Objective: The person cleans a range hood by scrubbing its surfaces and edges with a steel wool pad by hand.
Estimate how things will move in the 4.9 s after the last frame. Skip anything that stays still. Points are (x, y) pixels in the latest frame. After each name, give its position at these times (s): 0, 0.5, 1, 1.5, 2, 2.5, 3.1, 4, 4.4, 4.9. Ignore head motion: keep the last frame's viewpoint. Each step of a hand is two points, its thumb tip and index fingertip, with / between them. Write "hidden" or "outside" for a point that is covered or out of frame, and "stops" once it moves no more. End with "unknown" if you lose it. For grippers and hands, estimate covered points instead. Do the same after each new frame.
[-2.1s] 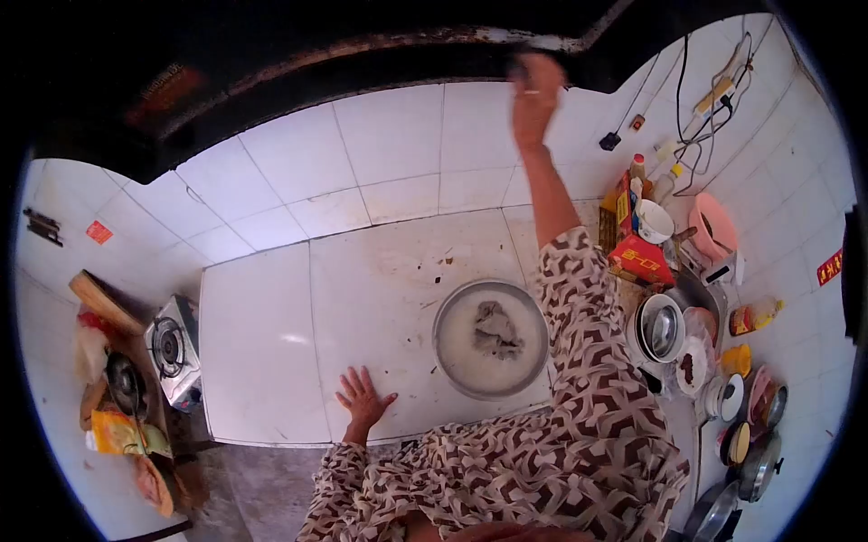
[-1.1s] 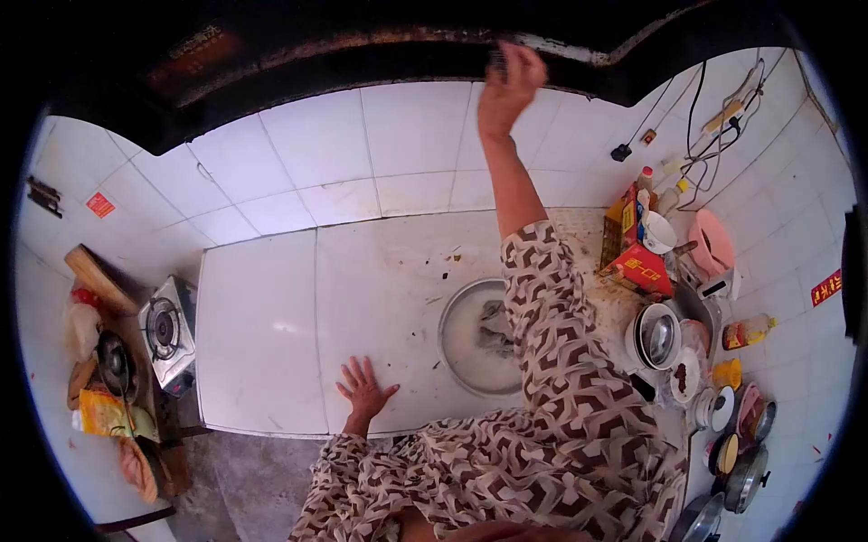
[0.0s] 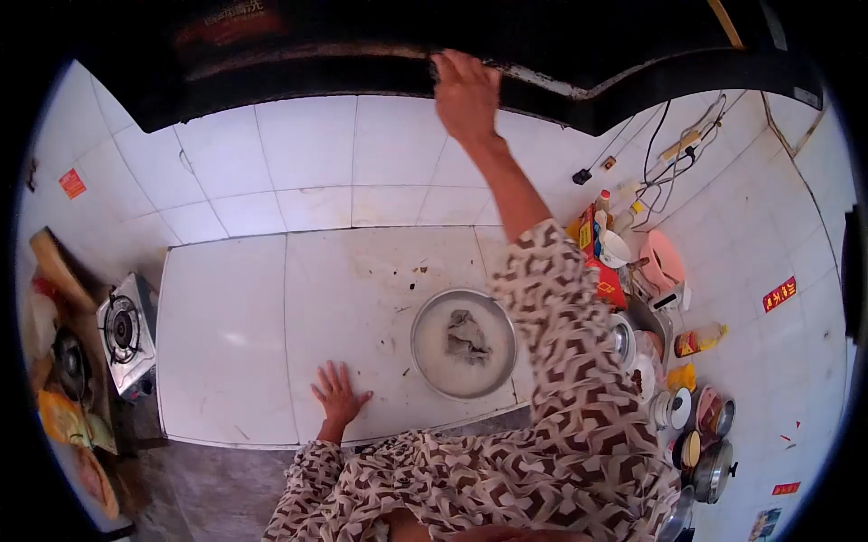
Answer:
steel wool scouring pad: (439, 68) (476, 70) (538, 87) (461, 71) (574, 103) (482, 70) (405, 62) (497, 78) (462, 67) (451, 70)
right hand: (446, 81)/(438, 59) (469, 80)/(473, 68) (537, 102)/(537, 82) (469, 87)/(459, 61) (566, 116)/(573, 104) (476, 70)/(476, 86) (401, 65)/(409, 63) (502, 83)/(496, 69) (458, 72)/(462, 68) (456, 82)/(452, 60)

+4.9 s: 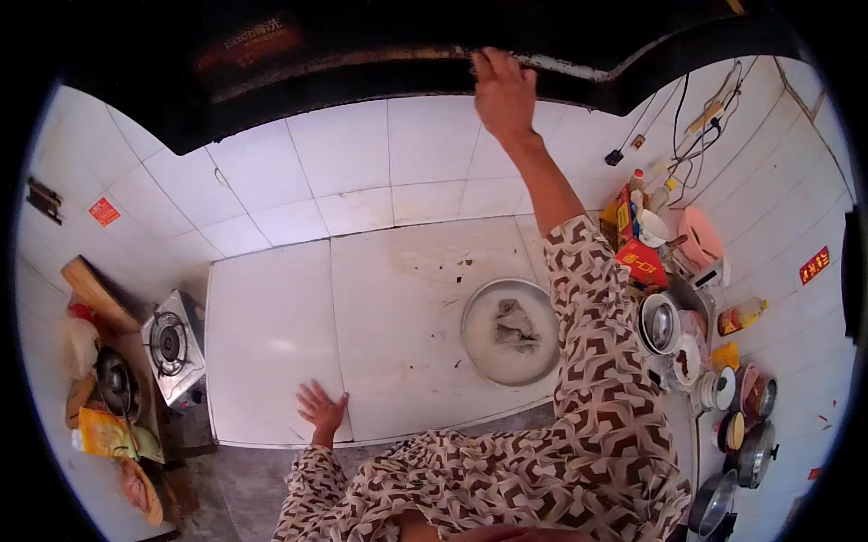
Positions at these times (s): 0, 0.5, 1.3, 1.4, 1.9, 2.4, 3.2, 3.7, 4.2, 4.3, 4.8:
steel wool scouring pad: (479, 65) (527, 67) (290, 79) (270, 88) (361, 69) (437, 69) (508, 252) (372, 300) (364, 285) (367, 291) (343, 297)
right hand: (485, 77)/(477, 55) (515, 79)/(525, 62) (285, 88)/(287, 71) (262, 97)/(264, 79) (372, 78)/(357, 58) (440, 83)/(432, 56) (521, 258)/(514, 236) (389, 293)/(382, 278) (375, 277)/(366, 274) (380, 279)/(369, 279) (355, 295)/(354, 282)

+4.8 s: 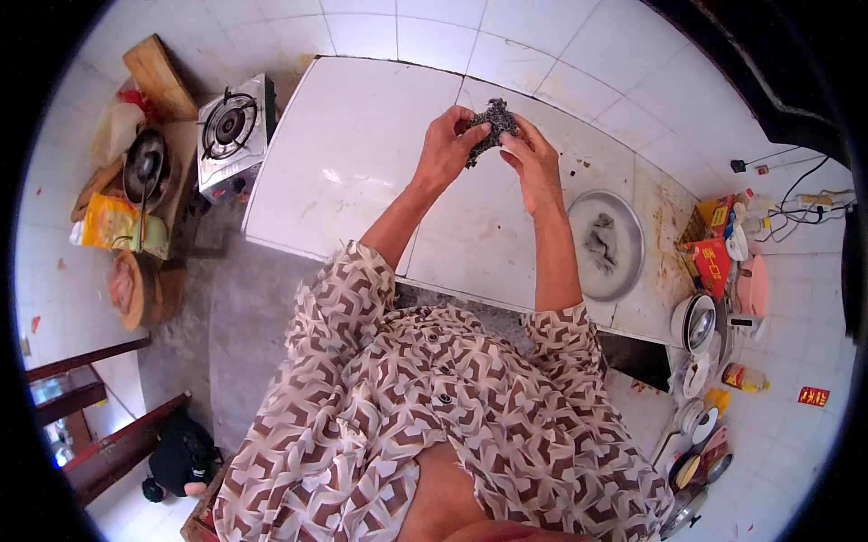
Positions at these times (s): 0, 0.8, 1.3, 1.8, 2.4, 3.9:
steel wool scouring pad: (491, 127) (514, 141) (477, 165) (474, 156) (485, 146) (776, 60)
left hand: (485, 128)/(478, 129) (484, 135)/(485, 135) (454, 151)/(466, 139) (453, 136)/(460, 128) (465, 134)/(455, 119) (388, 235)/(349, 208)
right hand: (510, 132)/(508, 118) (537, 135)/(535, 122) (499, 157)/(489, 143) (496, 157)/(489, 138) (498, 139)/(496, 130) (764, 56)/(788, 67)

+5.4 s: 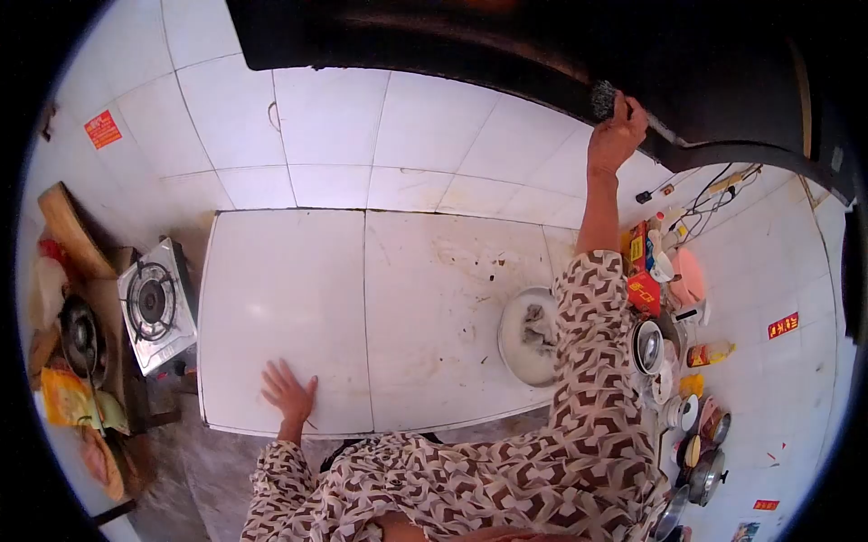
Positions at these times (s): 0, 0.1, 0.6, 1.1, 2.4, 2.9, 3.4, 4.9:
steel wool scouring pad: (605, 100) (603, 97) (531, 54) (395, 25) (595, 88) (373, 22) (590, 99) (414, 62)
right hand: (612, 116)/(616, 92) (605, 110)/(616, 89) (532, 66)/(545, 44) (401, 37)/(402, 8) (586, 93)/(596, 83) (362, 43)/(375, 11) (575, 106)/(598, 95) (426, 78)/(408, 67)

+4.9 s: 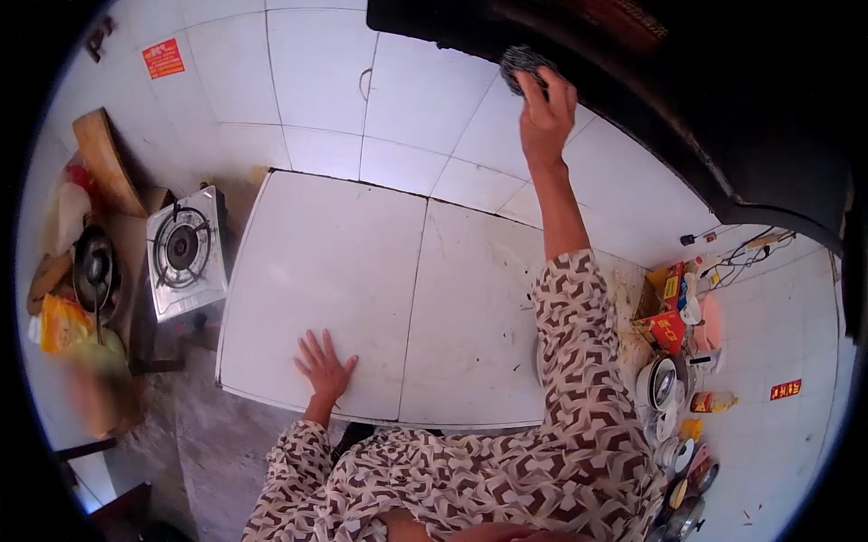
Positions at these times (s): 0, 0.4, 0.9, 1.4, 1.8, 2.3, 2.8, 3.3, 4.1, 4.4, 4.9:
steel wool scouring pad: (523, 68) (453, 53) (436, 48) (578, 70) (516, 34) (580, 60) (499, 18) (623, 91) (603, 82) (605, 43) outside
right hand: (531, 86)/(518, 72) (472, 69)/(456, 59) (448, 59)/(426, 54) (591, 89)/(577, 67) (533, 53)/(516, 29) (576, 66)/(593, 54) (500, 30)/(503, 6) (624, 102)/(634, 79) (608, 92)/(611, 65) (625, 73)/(609, 31) outside

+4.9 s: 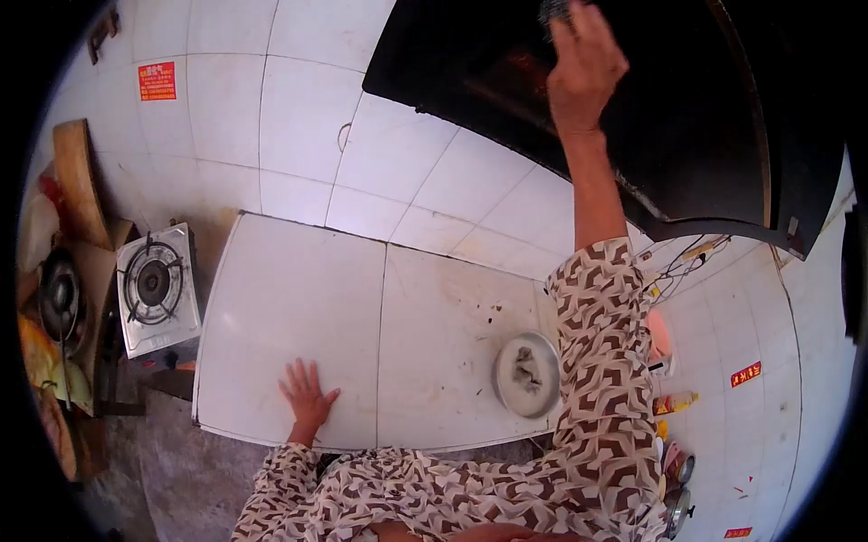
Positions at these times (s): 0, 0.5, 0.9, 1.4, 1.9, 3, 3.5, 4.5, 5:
steel wool scouring pad: (555, 15) (547, 17) (598, 5) (545, 26) (533, 30) hidden hidden (440, 174) (451, 304)
right hand: (564, 36)/(552, 17) (559, 41)/(544, 30) (603, 24)/(596, 7) (554, 54)/(544, 40) (549, 48)/(540, 35) outside outside (443, 175)/(433, 160) (464, 307)/(446, 277)

